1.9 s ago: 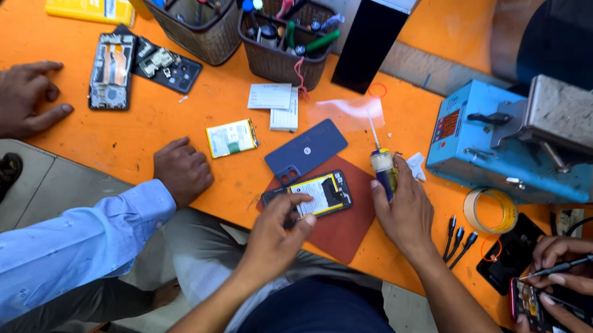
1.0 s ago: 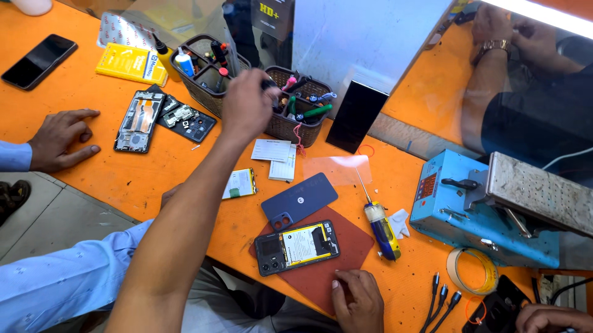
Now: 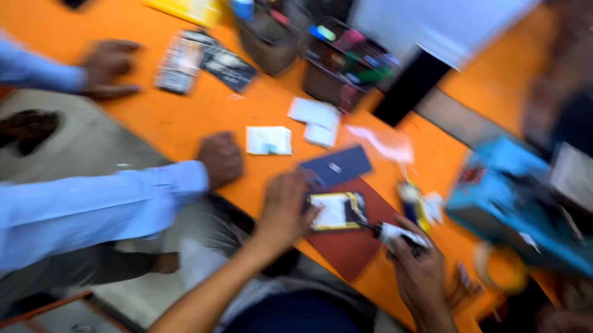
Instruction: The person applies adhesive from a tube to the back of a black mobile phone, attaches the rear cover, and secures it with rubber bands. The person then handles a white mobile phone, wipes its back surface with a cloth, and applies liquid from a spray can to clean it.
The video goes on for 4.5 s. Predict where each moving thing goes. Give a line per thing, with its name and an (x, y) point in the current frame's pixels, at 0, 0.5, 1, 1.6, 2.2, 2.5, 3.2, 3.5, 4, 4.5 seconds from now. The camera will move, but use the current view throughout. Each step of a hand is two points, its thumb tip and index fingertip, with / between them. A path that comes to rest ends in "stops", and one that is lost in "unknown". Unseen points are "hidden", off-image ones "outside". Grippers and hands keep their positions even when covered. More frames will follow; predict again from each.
dark phone rear cover: (335, 167) (335, 167) (343, 158) (253, 151) (273, 154) (284, 152) (265, 151) (267, 149) (268, 153) (270, 159)
black and white adhesive tube: (400, 237) (399, 227) (396, 222) (325, 200) (311, 199) (308, 202) (307, 224) (310, 231) (335, 229) (371, 229)
left hand: (319, 209)/(309, 176) (333, 206)/(324, 173) (335, 182)/(320, 151) (267, 187)/(272, 178) (279, 185)/(263, 160) (294, 181)/(265, 154) (262, 181)/(272, 171) stops
right hand: (397, 242)/(396, 224) (399, 228)/(395, 216) (396, 219)/(391, 210) (321, 202)/(323, 192) (306, 201)/(308, 190) (306, 204)/(306, 193) (303, 225)/(305, 216) (308, 231)/(308, 222) (334, 232)/(334, 222) (372, 230)/(369, 219)

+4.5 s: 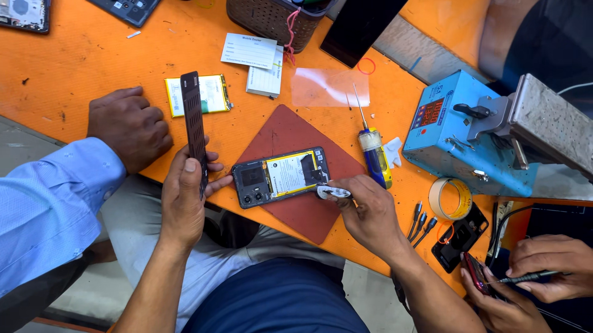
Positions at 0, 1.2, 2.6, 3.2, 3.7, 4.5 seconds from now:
dark phone rear cover: (195, 131) (198, 126) (192, 132) (190, 135) (213, 120) (321, 202)
black and white adhesive tube: (335, 193) (268, 165) (341, 150) (349, 182) (381, 137) (334, 62)
left hand: (192, 159)/(209, 141) (192, 161)/(211, 142) (188, 163)/(207, 141) (184, 166)/(205, 142) (209, 158)/(213, 137) (224, 166)/(219, 163)
right hand: (335, 195)/(331, 183) (266, 166)/(261, 154) (343, 151)/(343, 144) (352, 184)/(350, 173) (376, 130)/(387, 119) (334, 232)/(340, 178)

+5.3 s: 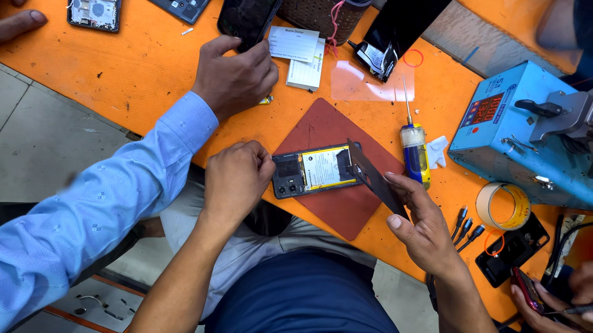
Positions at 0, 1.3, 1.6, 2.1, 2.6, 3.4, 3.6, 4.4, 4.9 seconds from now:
dark phone rear cover: (377, 180) (375, 178) (349, 180) (306, 166) (305, 170) (315, 171) stops
small white cloth: (436, 152) (436, 152) (436, 152) (436, 152) (436, 152) (436, 152) (436, 152) (326, 219) (355, 191)
left hand: (269, 160)/(261, 162) (239, 161)/(237, 164) (148, 192)/(137, 189) (113, 223)/(104, 229) (219, 203)/(236, 205) (253, 203)/(265, 186) (270, 216)/(279, 205) (323, 216)/(327, 209) (315, 222)/(320, 209)
right hand: (389, 217)/(389, 178) (384, 215)/(389, 173) (357, 213)/(365, 168) (328, 193)/(310, 164) (326, 196)/(309, 167) (318, 185)/(320, 162) (368, 148)/(368, 137) (329, 228)/(321, 209) (393, 169)/(393, 157)

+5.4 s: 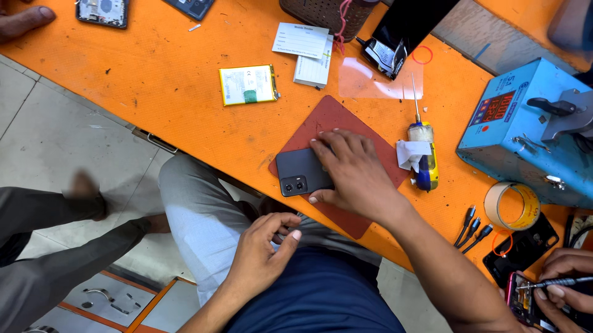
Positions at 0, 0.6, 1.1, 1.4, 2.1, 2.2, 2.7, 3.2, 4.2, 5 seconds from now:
black Motorola phone: (321, 169) (325, 192) (350, 193) (347, 194) (343, 186) (343, 186) (344, 189) (350, 191) (338, 188) (325, 179)
dark phone rear cover: (321, 169) (327, 193) (354, 190) (351, 191) (348, 184) (348, 184) (349, 186) (355, 188) (342, 186) (322, 180)
left hand: (297, 233)/(296, 220) (328, 203)/(324, 183) (348, 213)/(345, 183) (350, 217)/(342, 183) (334, 210)/(337, 173) (334, 211)/(337, 172) (338, 215)/(339, 175) (339, 217)/(342, 173) (335, 208)/(334, 174) (313, 188)/(316, 188)
right hand: (313, 199)/(314, 138) (323, 220)/(330, 172) (363, 191)/(356, 181) (345, 206)/(351, 179) (339, 201)/(347, 168) (337, 204)/(346, 167) (338, 208)/(347, 169) (342, 213)/(350, 167) (365, 167)/(341, 171) (355, 189)/(341, 186)

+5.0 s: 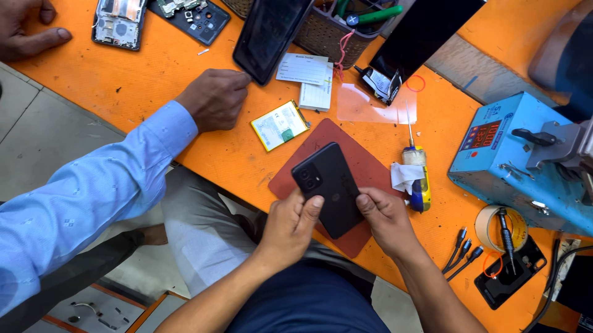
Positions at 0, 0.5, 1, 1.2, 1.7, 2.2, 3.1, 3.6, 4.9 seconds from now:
black Motorola phone: (329, 190) (333, 183) (329, 179) (335, 195) (345, 205) (345, 202) (352, 187) (346, 178) (358, 165)
dark phone rear cover: (329, 190) (333, 183) (329, 180) (335, 195) (343, 202) (343, 199) hidden hidden (358, 165)
left hand: (320, 198)/(321, 198) (333, 213)/(336, 206) (330, 219)/(336, 201) (332, 220)/(341, 210) (359, 239)/(356, 218) (349, 221)/(351, 206) (309, 189)/(322, 174) (327, 203)/(326, 191) (267, 64)/(280, 69)
right hand: (357, 200)/(343, 197) (360, 206)/(345, 204) (355, 215)/(366, 185) (350, 230)/(344, 217) (366, 227)/(375, 211) (365, 213)/(374, 198) (349, 186)/(348, 178) (346, 204)/(346, 187) (286, 212)/(290, 199)

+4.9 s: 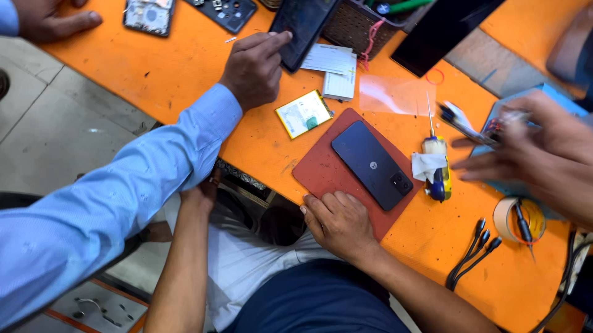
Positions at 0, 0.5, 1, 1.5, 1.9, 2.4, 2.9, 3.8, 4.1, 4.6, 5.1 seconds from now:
wooden drawer: (227, 180) (225, 174) (233, 173) (231, 180) (225, 169) (211, 190) (222, 171) (211, 177) (212, 178) (212, 168) (212, 168)
left hand: (282, 62)/(296, 67) (280, 54)/(272, 56) (279, 55)/(293, 58) (272, 61)/(279, 56) (283, 52)/(288, 44) (216, 183)/(209, 165) (297, 81)/(289, 79) (278, 71)/(278, 72) (286, 84)/(278, 84) (282, 55)/(304, 38) (288, 59)/(313, 30)
right hand: (303, 209)/(306, 196) (300, 208)/(307, 195) (300, 208)/(306, 193) (297, 212)/(306, 198) (301, 211)/(310, 197) (300, 214)/(308, 202) (315, 211)/(319, 201) (325, 213)/(330, 206) (323, 212)/(331, 209) (319, 209)/(330, 209) (315, 210)/(326, 209)

